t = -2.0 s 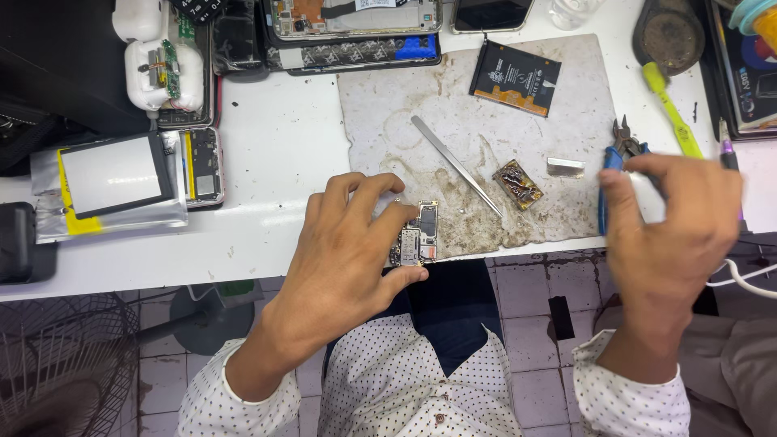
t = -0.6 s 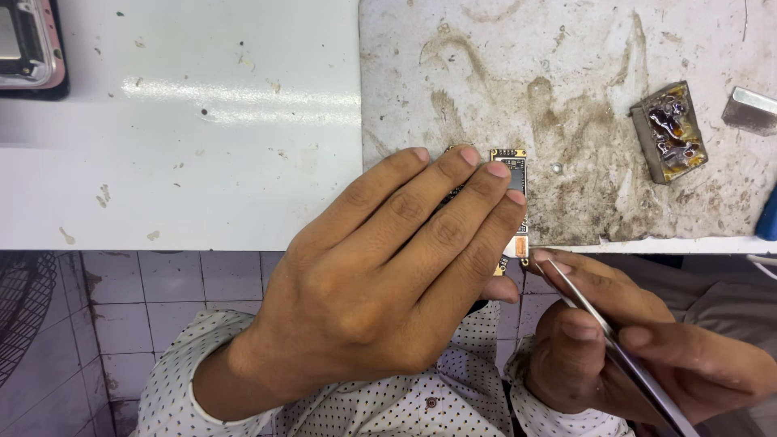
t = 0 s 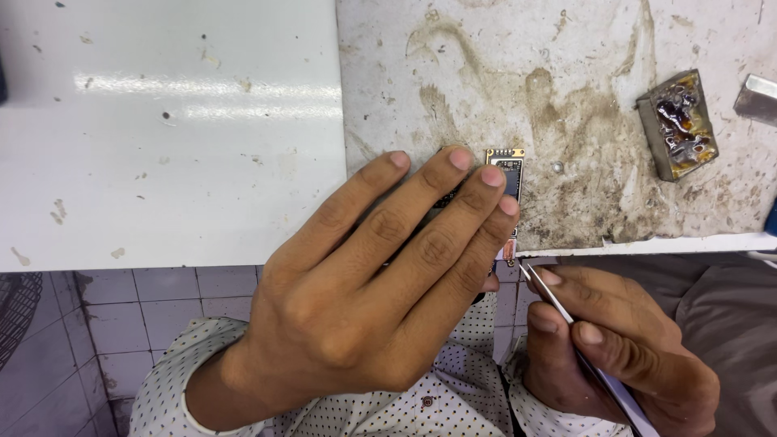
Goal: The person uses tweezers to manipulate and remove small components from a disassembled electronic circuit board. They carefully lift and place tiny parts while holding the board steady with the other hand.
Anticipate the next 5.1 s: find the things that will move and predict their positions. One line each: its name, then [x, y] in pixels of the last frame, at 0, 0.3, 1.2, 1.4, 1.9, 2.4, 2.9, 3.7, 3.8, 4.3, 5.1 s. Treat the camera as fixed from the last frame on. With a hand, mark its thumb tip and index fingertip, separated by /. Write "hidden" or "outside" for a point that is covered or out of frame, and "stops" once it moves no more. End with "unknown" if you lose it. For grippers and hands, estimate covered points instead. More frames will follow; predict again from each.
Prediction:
steel tweezers: [595, 362] [590, 352] [590, 359] [607, 363] [568, 374] [544, 354] [622, 356] [522, 356] [560, 357] [624, 349] [528, 366]
left hand: [506, 252]/[514, 206] [505, 255]/[511, 211] [480, 227]/[514, 205] [480, 231]/[513, 209] [489, 252]/[503, 213] [472, 239]/[491, 214] [470, 239]/[489, 214] [459, 245]/[487, 218] [458, 248]/[484, 220] [458, 246]/[488, 213] [467, 251]/[491, 223]
right hand: [546, 314]/[570, 313] [539, 313]/[564, 311] [557, 287]/[556, 286] [573, 300]/[573, 301] [523, 284]/[564, 329] [532, 289]/[552, 326] [563, 258]/[614, 301] [521, 287]/[548, 320] [545, 285]/[576, 299] [560, 233]/[602, 264] [520, 283]/[552, 327]

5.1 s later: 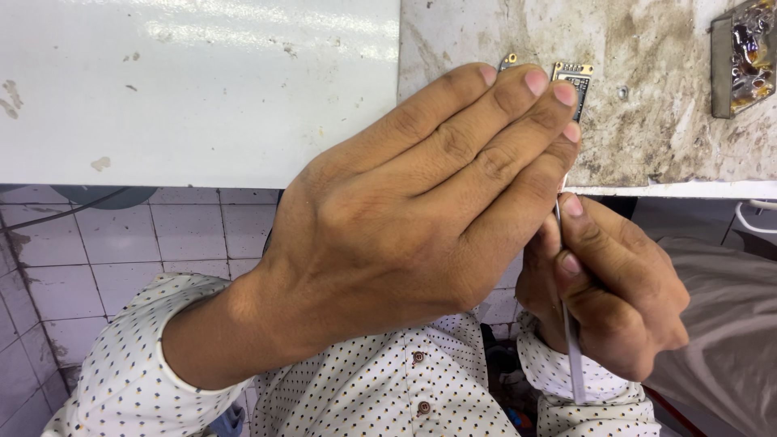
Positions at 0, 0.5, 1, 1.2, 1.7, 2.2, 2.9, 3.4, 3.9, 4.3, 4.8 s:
small phone circuit board: [545, 131] [545, 134] [543, 141] [579, 133] [614, 144] [626, 145] [633, 150] [633, 145] [630, 140] [597, 161] [669, 154]
steel tweezers: [567, 300] [580, 306] [662, 311] [662, 313] [693, 292] [662, 282] [660, 280] [672, 280] [695, 284] [746, 266] outside
left hand: [528, 166]/[552, 140] [526, 179]/[558, 129] [567, 194]/[600, 119] [568, 227]/[682, 74] [578, 236]/[712, 61] [614, 218]/[704, 109] [631, 225]/[717, 102] [634, 246]/[706, 78] [627, 286]/[770, 23] [580, 254]/[679, 76] [625, 233]/outside
right hand: [554, 222]/[580, 270] [557, 245]/[611, 259] [626, 256]/[670, 227] [615, 258]/[639, 234] [628, 265]/[650, 247] [575, 248]/[637, 230] [574, 265]/[641, 232] [585, 261]/[628, 231] [605, 265]/[668, 237] [646, 260]/[708, 206] outside

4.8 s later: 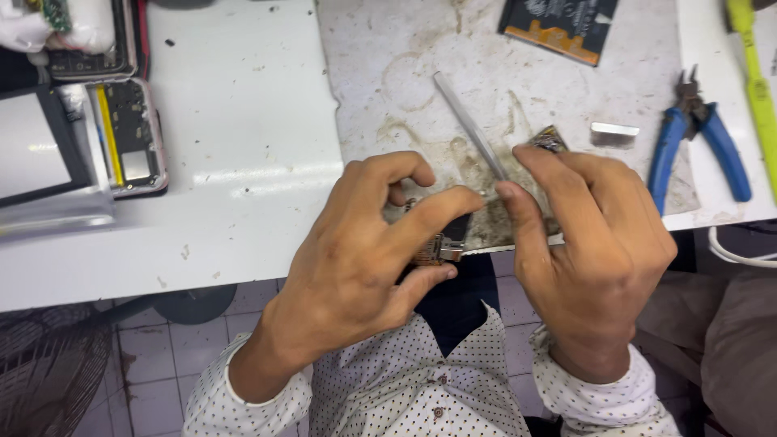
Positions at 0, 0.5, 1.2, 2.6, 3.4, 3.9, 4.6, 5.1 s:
small phone circuit board: [437, 237] [489, 235] [407, 200] [463, 209] [452, 196] [403, 201] stops
steel tweezers: [471, 130] [489, 126] [489, 126] [489, 126] [489, 126] [489, 126] [595, 182] [581, 169]
blue-handled cutting pliers: [694, 131] [694, 131] [574, 225] [487, 218] [510, 224] [740, 91] stops
left hand: [454, 280]/[470, 201] [531, 263]/[519, 116] [305, 187]/[425, 189] [422, 276]/[459, 193] [347, 206]/[433, 189] [266, 143]/[399, 212] [263, 132]/[385, 167] [283, 153]/[388, 175]
right hand: [492, 186]/[516, 154] [511, 260]/[514, 201] [551, 246]/[641, 177] [492, 251]/[508, 180] [516, 245]/[542, 185] [554, 136]/[601, 121] [501, 208]/[550, 181] [486, 191]/[571, 146]

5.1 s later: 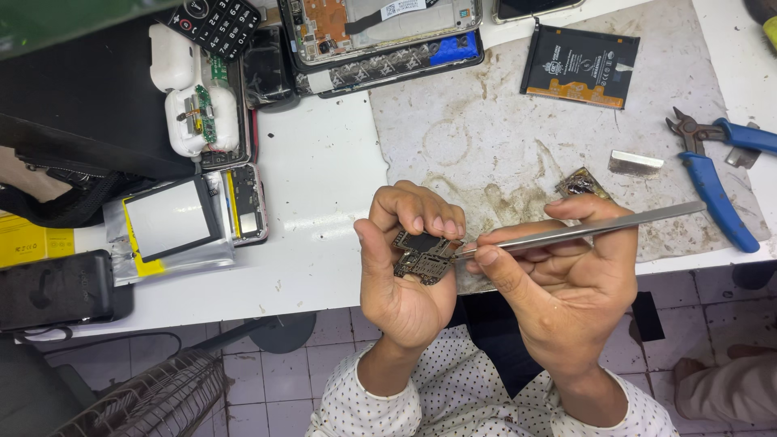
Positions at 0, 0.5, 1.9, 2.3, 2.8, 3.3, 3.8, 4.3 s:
small phone circuit board: [424, 255] [419, 247] [420, 256] [425, 264] [434, 259] [436, 257] [444, 261] [458, 250]
steel tweezers: [580, 231] [564, 302] [549, 330] [548, 345] [543, 298] [536, 280] [536, 282] [547, 258]
left hand: [348, 226]/[417, 238] [336, 209]/[400, 217] [385, 187]/[420, 220] [397, 193]/[433, 226] [400, 205]/[446, 228] [395, 204]/[444, 226] [415, 196]/[457, 228] [401, 212]/[494, 216]
right hand: [495, 249]/[555, 213] [490, 273]/[535, 270] [459, 308]/[490, 304] [466, 320]/[476, 308] [501, 305]/[485, 273] [499, 265]/[488, 257] [477, 270]/[488, 262] [484, 262]/[492, 243]

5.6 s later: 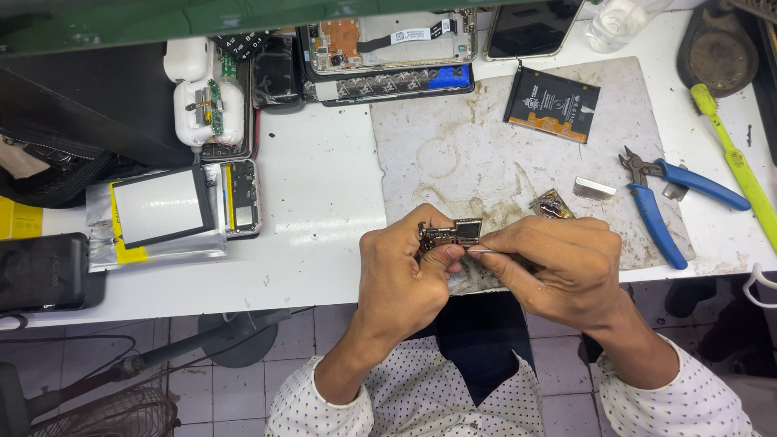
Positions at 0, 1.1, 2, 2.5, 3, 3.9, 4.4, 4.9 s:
small phone circuit board: [449, 234] [463, 220] [512, 207] [509, 238] [501, 243] [482, 247] [477, 252] [478, 258]
steel tweezers: [528, 256] [548, 248] [568, 244] [579, 242] [555, 277] [551, 280] [543, 282] [541, 281]
left hand: [460, 238]/[461, 242] [479, 272]/[480, 227] [455, 287]/[415, 165] [468, 288]/[454, 203] [483, 254]/[488, 215] [490, 285]/[492, 200] [500, 293]/[500, 203] [492, 295]/[504, 219]
right hand: [481, 250]/[483, 241] [502, 244]/[506, 230] [532, 218]/[548, 228] [529, 251]/[546, 259] [510, 293]/[515, 227] [512, 270]/[531, 261] [500, 274]/[520, 265] [500, 273]/[515, 266]

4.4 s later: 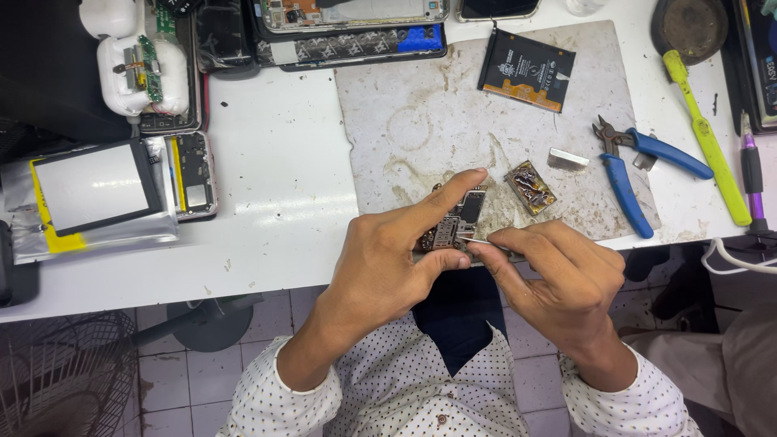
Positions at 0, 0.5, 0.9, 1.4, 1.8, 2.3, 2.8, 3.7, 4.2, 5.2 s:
small phone circuit board: [453, 222] [453, 229] [452, 230] [448, 235] [449, 237] [449, 239] [450, 240] [451, 228] stops
left hand: [475, 265]/[478, 168] [467, 267]/[482, 186] [468, 267]/[483, 191] [464, 260]/[486, 198] [470, 260]/[487, 199] [471, 261]/[486, 203] [468, 262]/[486, 205] [472, 262]/[479, 181] stops
right hand: [475, 244]/[496, 235] [475, 244]/[491, 236] [473, 249]/[486, 239] [469, 251]/[482, 242] [470, 252]/[481, 241] [469, 253]/[477, 243] [469, 255]/[475, 246] [492, 245]/[494, 228] [497, 246]/[488, 231] [503, 240]/[487, 235]

